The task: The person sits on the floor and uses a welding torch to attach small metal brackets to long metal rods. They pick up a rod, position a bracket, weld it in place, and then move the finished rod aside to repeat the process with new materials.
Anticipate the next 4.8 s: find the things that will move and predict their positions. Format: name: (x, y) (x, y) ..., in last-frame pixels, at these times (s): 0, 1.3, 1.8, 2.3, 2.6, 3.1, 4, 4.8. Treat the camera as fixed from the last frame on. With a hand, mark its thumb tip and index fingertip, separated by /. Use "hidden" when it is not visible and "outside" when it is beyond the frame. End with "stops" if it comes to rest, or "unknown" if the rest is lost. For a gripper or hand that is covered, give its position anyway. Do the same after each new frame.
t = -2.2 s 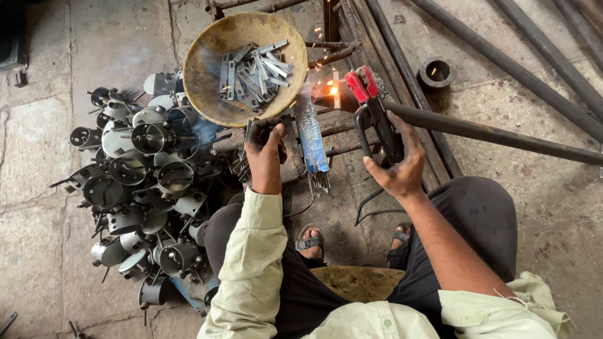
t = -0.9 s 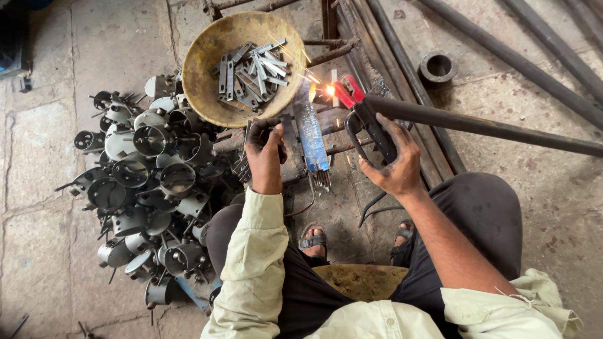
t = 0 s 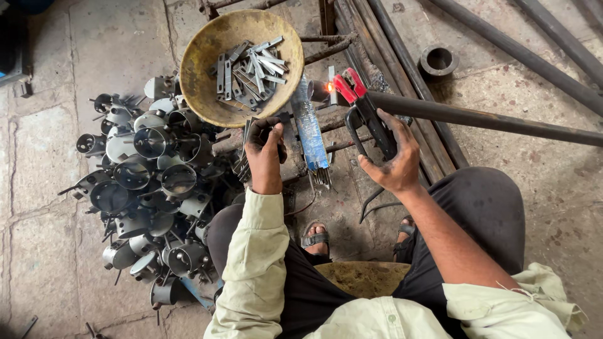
red and black welding electrode holder: (367, 112) (363, 114) (368, 111) (362, 113) (362, 114) (363, 112) outside hidden
long steel pipe with welded brackets: (467, 117) (467, 117) (467, 117) (467, 117) (467, 117) (467, 117) (467, 117) (425, 136)
left hand: (280, 126)/(277, 123) (280, 126)/(279, 123) (279, 126)/(278, 126) (280, 126)/(279, 124) (280, 126)/(278, 124) (280, 125)/(279, 123) (354, 167)/(351, 166) (336, 114)/(331, 126)
right hand: (363, 156)/(381, 112) (361, 158)/(376, 115) (363, 157)/(382, 113) (360, 156)/(375, 113) (360, 156)/(377, 113) (361, 156)/(377, 112) outside/(601, 176) (552, 241)/(564, 232)

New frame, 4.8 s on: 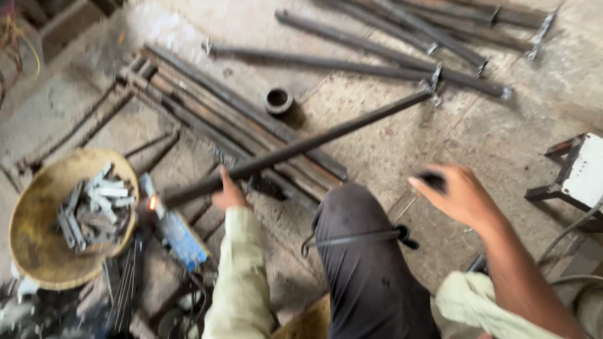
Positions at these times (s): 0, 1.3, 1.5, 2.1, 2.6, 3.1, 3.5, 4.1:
long plain steel pipe: (247, 106) (247, 106) (247, 106) (233, 79) (218, 84) (196, 136) (174, 159) (158, 141)
left hand: (221, 166)/(226, 177) (269, 263)/(266, 245) (269, 248)/(262, 234) (270, 256)/(261, 240) (272, 260)/(265, 245) (269, 246)/(259, 233) (266, 242)/(254, 233) (271, 245)/(260, 232)
right hand: (410, 183)/(419, 170) (314, 75)/(326, 62) (323, 140)/(336, 130) (335, 159)/(350, 153) (327, 157)/(338, 148) (272, 161)/(283, 157) (260, 206)/(272, 191) (267, 198)/(276, 170)

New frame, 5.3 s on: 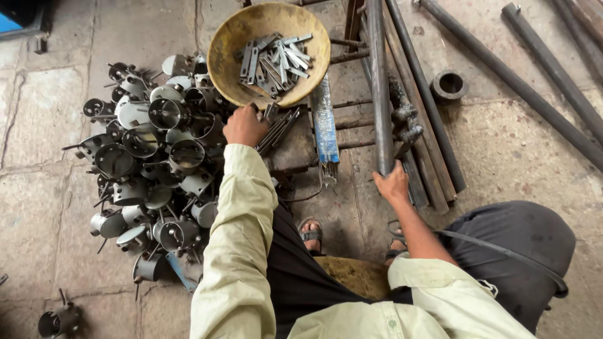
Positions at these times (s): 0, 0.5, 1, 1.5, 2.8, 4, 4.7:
long plain steel pipe: (379, 75) (362, 76) (366, 77) (361, 83) (361, 83) (361, 83) (355, 87)
flat dark metal bracket strip: hidden hidden hidden (276, 110) (310, 121) (334, 148) (378, 220)
left hand: (269, 119)/(254, 112) (278, 126)/(268, 113) (289, 114)/(282, 107) (293, 117)/(293, 110) (316, 121)/(311, 113) (338, 154)/(346, 138) (362, 159)/(351, 166)
right hand: (374, 171)/(393, 161) (370, 173)/(392, 163) (363, 174)/(388, 162) (415, 139)/(402, 147) (398, 141)/(394, 146) (400, 144)/(406, 139) (393, 216)/(392, 205)

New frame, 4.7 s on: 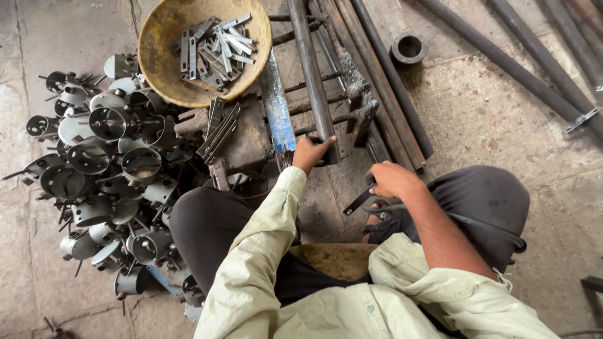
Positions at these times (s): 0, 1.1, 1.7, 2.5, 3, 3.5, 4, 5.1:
flat dark metal bracket strip: (359, 200) (359, 192) (346, 171) (344, 170) (345, 171) (344, 171) (340, 170) (343, 176)
left hand: (333, 139)/(323, 147) (336, 141)/(325, 148) (322, 183)/(323, 179) (323, 177)/(319, 175) (324, 178)/(320, 175) (324, 182)/(318, 177) (320, 185)/(314, 177) (323, 187)/(316, 181)
right hand: (373, 193)/(370, 181) (371, 187)/(367, 172) (366, 175)/(366, 164) (365, 171)/(367, 159) (366, 171)/(368, 161) (364, 173)/(366, 154) (572, 238)/(574, 240) outside/(586, 141)

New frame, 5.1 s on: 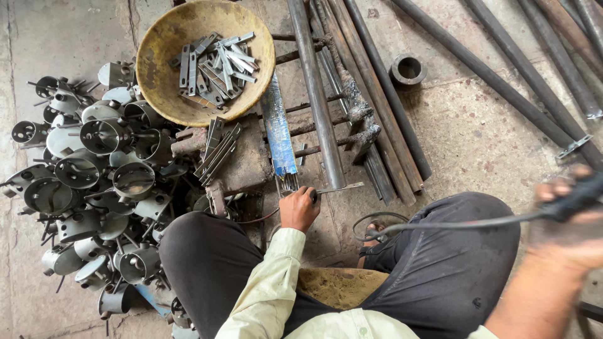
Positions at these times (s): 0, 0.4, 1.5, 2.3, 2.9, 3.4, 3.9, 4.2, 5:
red and black welding electrode holder: (579, 196) (418, 182) (380, 201) (378, 201) (376, 202) (380, 200) (389, 195) (382, 198) (381, 199)
right hand: outside/(589, 173) (424, 203)/(421, 177) (368, 230)/(386, 190) (368, 232)/(382, 191) (366, 233)/(378, 192) (371, 228)/(383, 190) (377, 223)/(394, 185) (372, 226)/(386, 187) (370, 228)/(384, 189)

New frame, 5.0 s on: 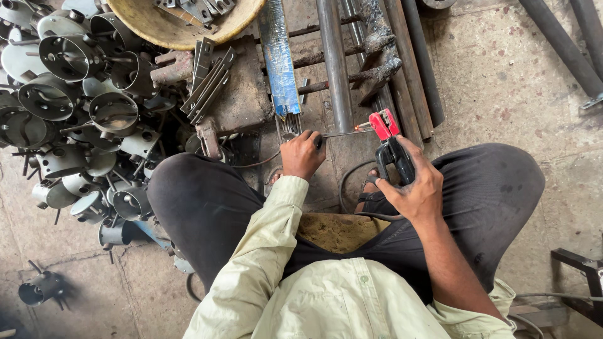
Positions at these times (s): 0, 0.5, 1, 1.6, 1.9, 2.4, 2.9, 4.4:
red and black welding electrode holder: (395, 147) (391, 148) (422, 133) (377, 134) (360, 139) (362, 136) stops
right hand: (378, 178)/(401, 136) (378, 179)/(396, 138) (409, 163)/(439, 123) (376, 176)/(391, 131) (369, 178)/(371, 135) (370, 173)/(374, 132) (367, 172)/(373, 132) (375, 171)/(373, 131)

